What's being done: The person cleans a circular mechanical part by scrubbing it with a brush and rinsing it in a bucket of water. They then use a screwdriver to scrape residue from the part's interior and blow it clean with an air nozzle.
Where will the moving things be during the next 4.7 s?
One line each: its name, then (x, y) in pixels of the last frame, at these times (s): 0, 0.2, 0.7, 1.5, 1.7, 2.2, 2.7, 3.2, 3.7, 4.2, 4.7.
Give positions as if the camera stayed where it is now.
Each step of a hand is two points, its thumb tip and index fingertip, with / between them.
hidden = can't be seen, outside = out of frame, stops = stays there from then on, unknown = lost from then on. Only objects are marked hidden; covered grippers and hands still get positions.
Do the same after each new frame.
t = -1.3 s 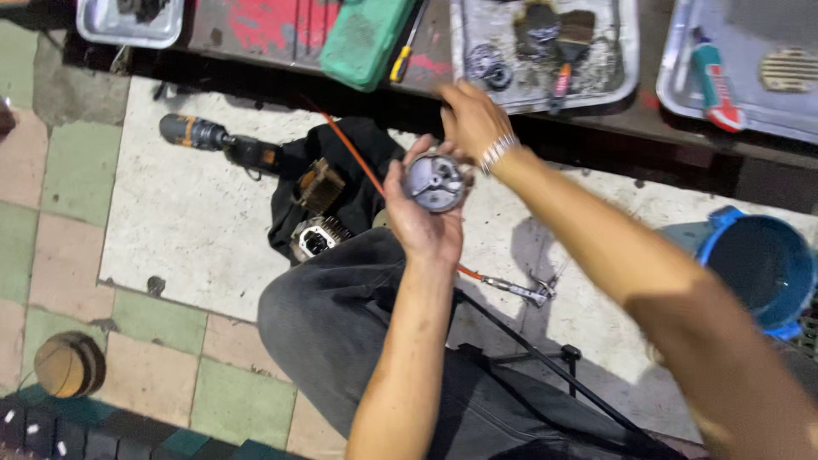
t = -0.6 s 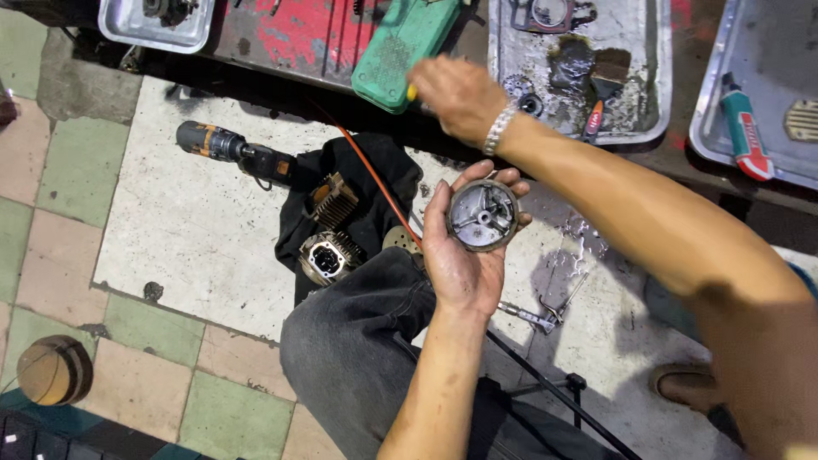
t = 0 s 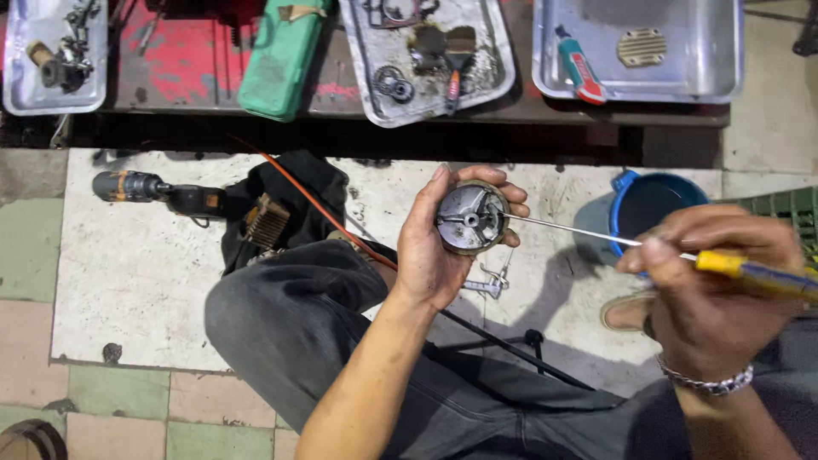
round gray metal engine cover: (472, 217) (504, 228) (517, 227) (507, 230) (506, 227) (507, 230) (518, 233) (525, 240) stops
yellow-handled screwdriver: (697, 258) (711, 312) (687, 337) (666, 328) (661, 343) (621, 372) (634, 376) (652, 361) (630, 365) (648, 357) (653, 349)
left hand: (438, 168)/(498, 180) (476, 177)/(535, 196) (500, 184)/(547, 208) (493, 183)/(538, 205) (491, 179)/(536, 207) (482, 178)/(534, 206) (499, 191)/(546, 213) (505, 199)/(552, 222) (498, 195)/(548, 217) (507, 197)/(554, 218) (513, 198)/(554, 222)
right hand: (651, 233)/(675, 230) (600, 258)/(614, 256) (582, 270)/(603, 270) (561, 281)/(569, 276) (558, 285)/(571, 283) (541, 301)/(536, 295) (550, 293)/(572, 303) (566, 285)/(593, 297) (554, 288)/(578, 293) (565, 283)/(579, 286) (572, 278)/(582, 279)

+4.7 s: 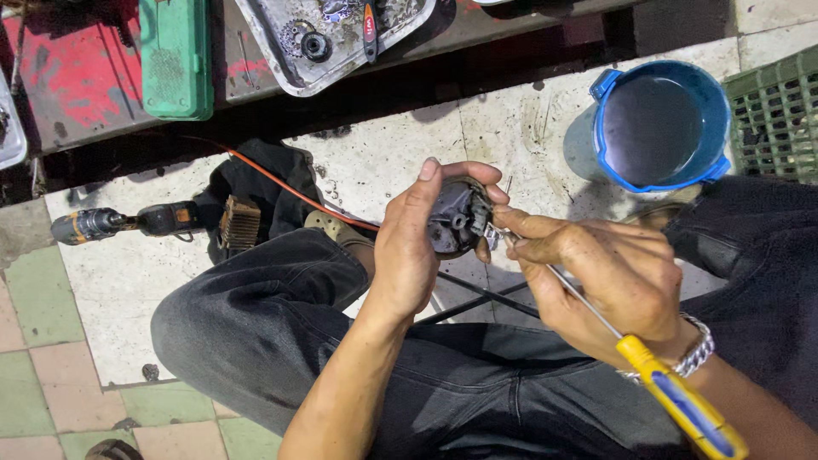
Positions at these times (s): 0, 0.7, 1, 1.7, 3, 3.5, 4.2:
round gray metal engine cover: (456, 217) (453, 213) (458, 213) (435, 207) (439, 212) (441, 211) (459, 221)
yellow-handled screwdriver: (617, 336) (605, 342) (589, 354) (602, 374) (597, 361) (591, 374) (621, 337)
left hand: (424, 163)/(494, 177) (422, 162)/(487, 172) (427, 164)/(487, 168) (377, 156)/(460, 171) (386, 158)/(469, 176) (384, 158)/(474, 177) (398, 160)/(501, 188)
right hand: (517, 249)/(526, 251) (526, 259)/(524, 247) (518, 259)/(531, 267) (489, 291)/(518, 296) (472, 286)/(506, 290) (471, 288)/(507, 291) (475, 260)/(499, 261)

